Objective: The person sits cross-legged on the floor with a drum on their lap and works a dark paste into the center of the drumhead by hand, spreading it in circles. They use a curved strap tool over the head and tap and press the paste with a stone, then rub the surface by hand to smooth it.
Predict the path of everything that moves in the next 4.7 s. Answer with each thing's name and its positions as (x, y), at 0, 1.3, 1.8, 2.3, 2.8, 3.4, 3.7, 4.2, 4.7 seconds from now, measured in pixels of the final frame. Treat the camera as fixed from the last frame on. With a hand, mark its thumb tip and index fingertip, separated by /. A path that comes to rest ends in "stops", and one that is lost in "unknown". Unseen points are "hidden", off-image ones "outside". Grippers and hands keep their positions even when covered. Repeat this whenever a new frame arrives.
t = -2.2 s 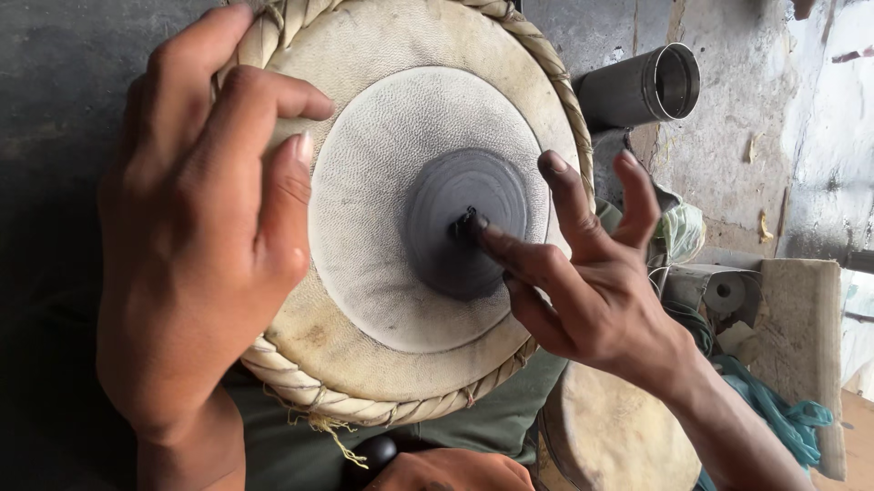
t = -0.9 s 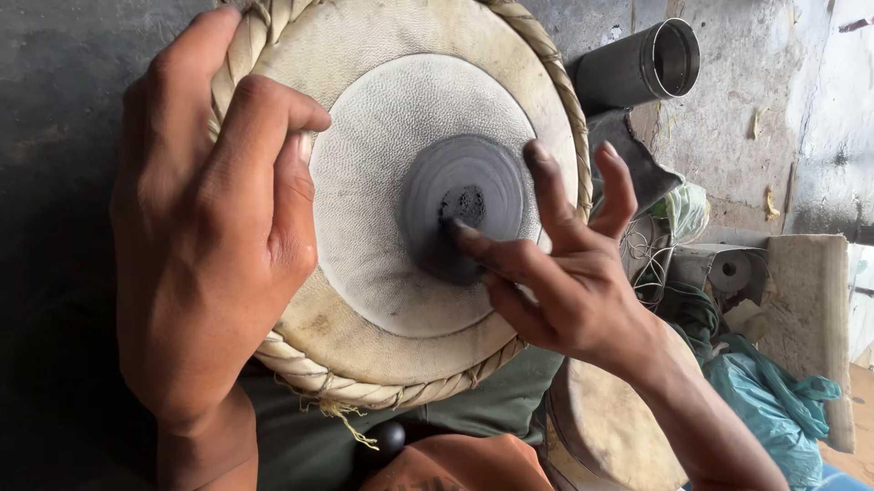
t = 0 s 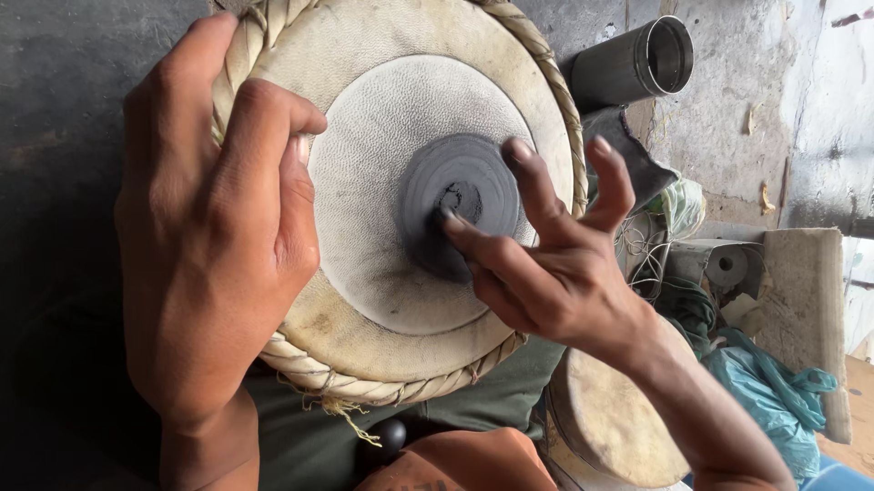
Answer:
tabla drum with braided rim: (404, 188) (409, 185) (407, 149) (373, 143) (406, 147) (392, 150) (393, 156) (397, 154) (384, 158)
left hand: (292, 147)/(295, 130) (277, 149)/(263, 101) (247, 83)/(140, 32) (303, 122)/(230, 49) (325, 128)/(265, 59) (315, 129)/(264, 69) (319, 138)/(270, 82) (320, 140)/(272, 82) (309, 140)/(261, 84)
right hand: (483, 257)/(468, 230) (543, 238)/(541, 199) (526, 195)/(504, 148) (480, 184)/(454, 145) (481, 190)/(463, 162) (473, 181)/(461, 142) (486, 201)/(466, 172) (491, 189)/(476, 153) (479, 179)/(472, 151)

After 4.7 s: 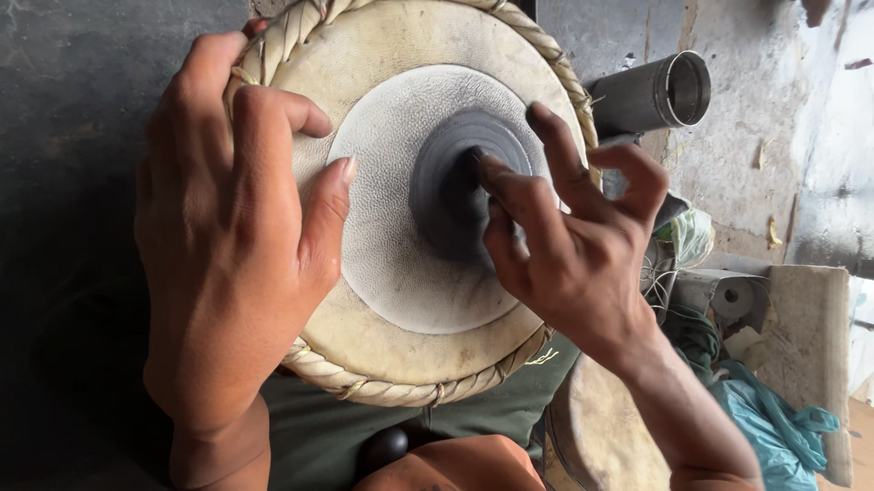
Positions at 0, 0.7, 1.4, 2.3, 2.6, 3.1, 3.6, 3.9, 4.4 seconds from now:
tabla drum with braided rim: (417, 194) (384, 178) (370, 167) (378, 178) (394, 188) (396, 167) (386, 174) (397, 176) (401, 176)
left hand: (343, 172)/(306, 124) (250, 101)/(138, 20) (284, 138)/(233, 77) (287, 146)/(228, 93) (295, 142)/(222, 80) (227, 96)/(97, 30) (289, 134)/(224, 34) (292, 143)/(221, 37) (299, 157)/(256, 94)
right hand: (503, 209)/(498, 183) (474, 217)/(454, 192) (479, 202)/(456, 172) (470, 211)/(453, 177) (503, 265)/(497, 220) (484, 209)/(465, 162) (461, 230)/(434, 185) (464, 232)/(445, 191) (474, 208)/(458, 168)

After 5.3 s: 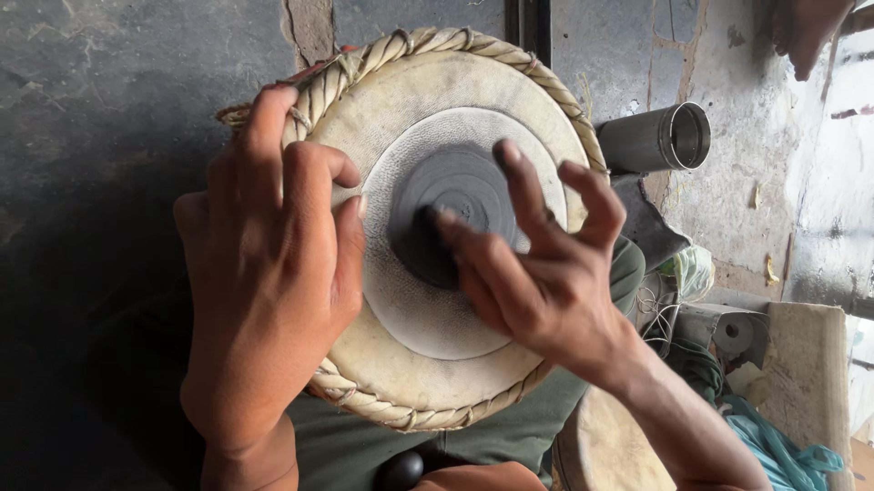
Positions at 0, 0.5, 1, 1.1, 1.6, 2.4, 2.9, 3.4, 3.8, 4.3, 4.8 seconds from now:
left hand: (356, 214)/(334, 174) (317, 194)/(262, 168) (356, 181)/(284, 102) (358, 168)/(287, 88) (349, 181)/(290, 131) (352, 180)/(293, 127) (352, 184)/(301, 143) (352, 184)/(300, 155) (352, 181)/(295, 138) (354, 182)/(300, 113) (352, 183)/(297, 127)
right hand: (473, 255)/(459, 226) (576, 283)/(571, 244) (472, 293)/(460, 277) (468, 301)/(453, 278) (486, 289)/(472, 263) (459, 295)/(441, 270) (466, 301)/(453, 282) (483, 272)/(478, 257) (480, 275)/(470, 248) (457, 295)/(443, 266) (461, 300)/(446, 273)

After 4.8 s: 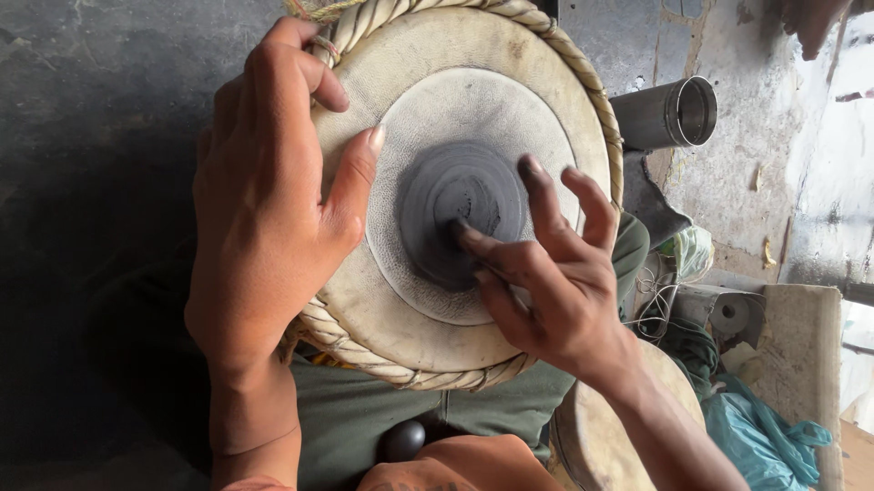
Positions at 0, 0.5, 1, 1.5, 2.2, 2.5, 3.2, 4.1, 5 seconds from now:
tabla drum with braided rim: (456, 188) (455, 190) (456, 192) (456, 193) (457, 200) (464, 206) (483, 223) stops
thin flexible metal strip: hidden hidden hidden hidden hidden hidden hidden (656, 440) (682, 465)
left hand: (376, 135)/(325, 68) (373, 141)/(325, 77) (363, 120)/(309, 100) (367, 132)/(311, 103) (285, 107)/(259, 79) unknown
right hand: (482, 258)/(469, 229) (556, 270)/(560, 232) (562, 377)/(573, 260) (532, 412)/(501, 294) (615, 323)/(653, 282) (640, 294)/(675, 280) (599, 323)/(597, 320) (744, 452)/(679, 284) (821, 489)/(765, 328)

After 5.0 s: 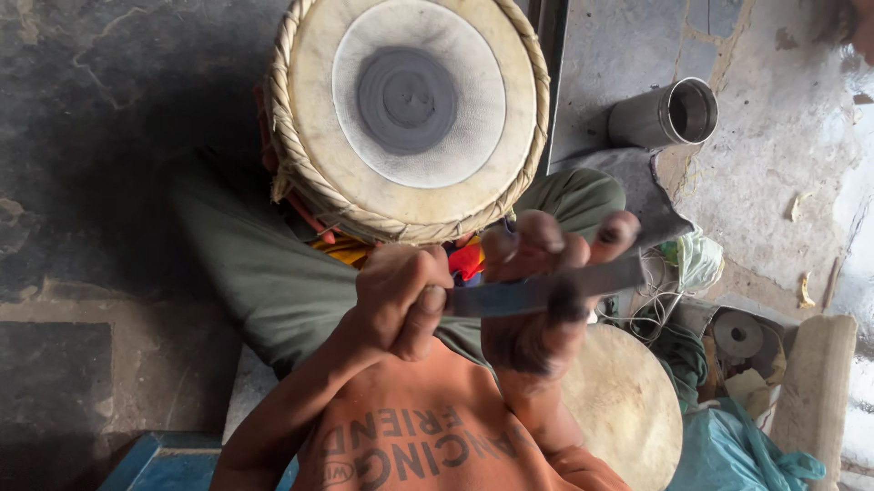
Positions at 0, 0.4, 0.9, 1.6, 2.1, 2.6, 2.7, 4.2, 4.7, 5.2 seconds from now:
thin flexible metal strip: (516, 295) (477, 311) (481, 299) (469, 284) (464, 281) (289, 212) (297, 207) (341, 169) (419, 208) (407, 112)
dark gray rag: (636, 194) (636, 194) (636, 194) (636, 194) (636, 194) (636, 194) (633, 197) (622, 171) stops
left hand: (443, 285)/(440, 288) (400, 281)/(385, 279) (415, 266)/(396, 263) (426, 258)/(412, 248) (428, 232)/(392, 252) (209, 189)/(192, 197) (215, 192)/(201, 205) (262, 194)/(253, 193) (371, 189)/(349, 174) (344, 167)/(338, 129)
right hand: (600, 306)/(623, 224) (550, 324)/(533, 231) (545, 316)/(501, 221) (528, 315)/(593, 242) (547, 289)/(545, 272) (651, 209)/(646, 222) (641, 213)/(644, 211) (593, 199)/(600, 184) (558, 205)/(574, 176) (493, 146)/(503, 136)

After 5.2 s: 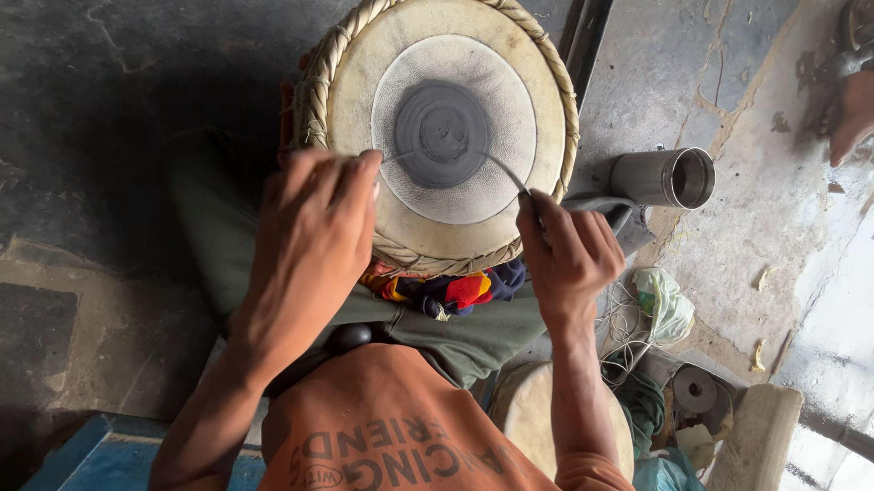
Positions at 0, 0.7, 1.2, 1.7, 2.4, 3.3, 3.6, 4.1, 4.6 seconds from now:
thin flexible metal strip: (444, 147) (450, 115) (445, 147) (445, 151) (475, 150) (629, 204) (630, 204) (622, 209) (603, 235)
left hand: (372, 191)/(374, 153) (373, 163)/(397, 119) (373, 188)/(392, 151) (374, 194)/(388, 158) (389, 204)/(413, 167) (523, 292)/(506, 291) (528, 303)/(507, 305) (525, 316)/(499, 315) (528, 326)/(504, 326)
right hand: (518, 194)/(530, 188) (499, 179)/(509, 167) (494, 196)/(503, 188) (493, 190)/(504, 186) (550, 193)/(566, 181) (559, 261)/(533, 237) (580, 254)/(544, 228) (594, 242)/(569, 217) (648, 242)/(631, 222)

